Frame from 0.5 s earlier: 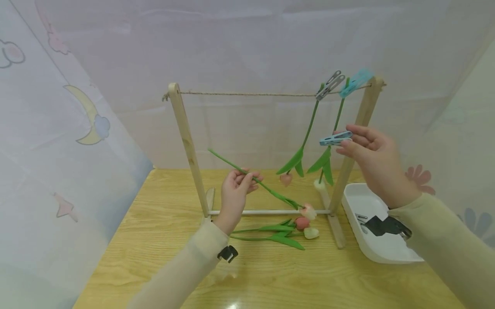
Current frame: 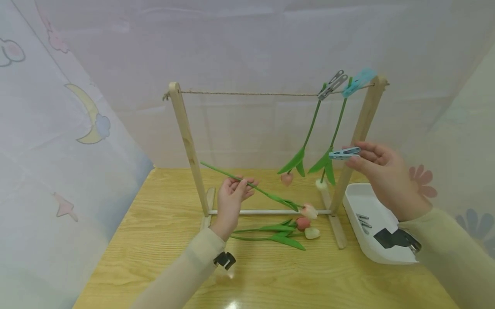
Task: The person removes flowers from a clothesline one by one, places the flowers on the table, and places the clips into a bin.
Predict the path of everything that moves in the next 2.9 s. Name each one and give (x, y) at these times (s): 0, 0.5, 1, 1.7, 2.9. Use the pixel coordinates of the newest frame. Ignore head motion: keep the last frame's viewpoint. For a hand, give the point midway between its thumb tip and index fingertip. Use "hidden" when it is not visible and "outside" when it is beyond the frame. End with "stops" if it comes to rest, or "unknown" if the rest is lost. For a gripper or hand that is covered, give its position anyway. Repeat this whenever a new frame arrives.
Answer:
pale blush tulip: (269, 195) (270, 200) (271, 207) (272, 214) (272, 221)
slim light blue clothespin: (344, 154) (351, 165) (359, 173) (363, 185) (367, 196)
left hand: (251, 179) (250, 187) (249, 195) (250, 204) (248, 216)
right hand: (356, 153) (362, 165) (373, 175) (376, 187) (380, 197)

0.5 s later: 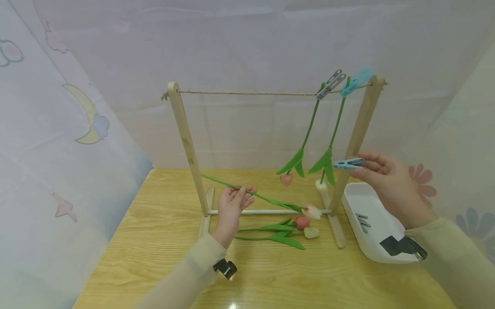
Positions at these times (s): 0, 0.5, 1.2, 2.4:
pale blush tulip: (269, 200) (270, 206) (272, 213) (272, 220)
slim light blue clothespin: (349, 164) (357, 173) (362, 184) (366, 195)
left hand: (249, 187) (248, 195) (249, 204) (248, 215)
right hand: (361, 164) (371, 174) (375, 186) (379, 197)

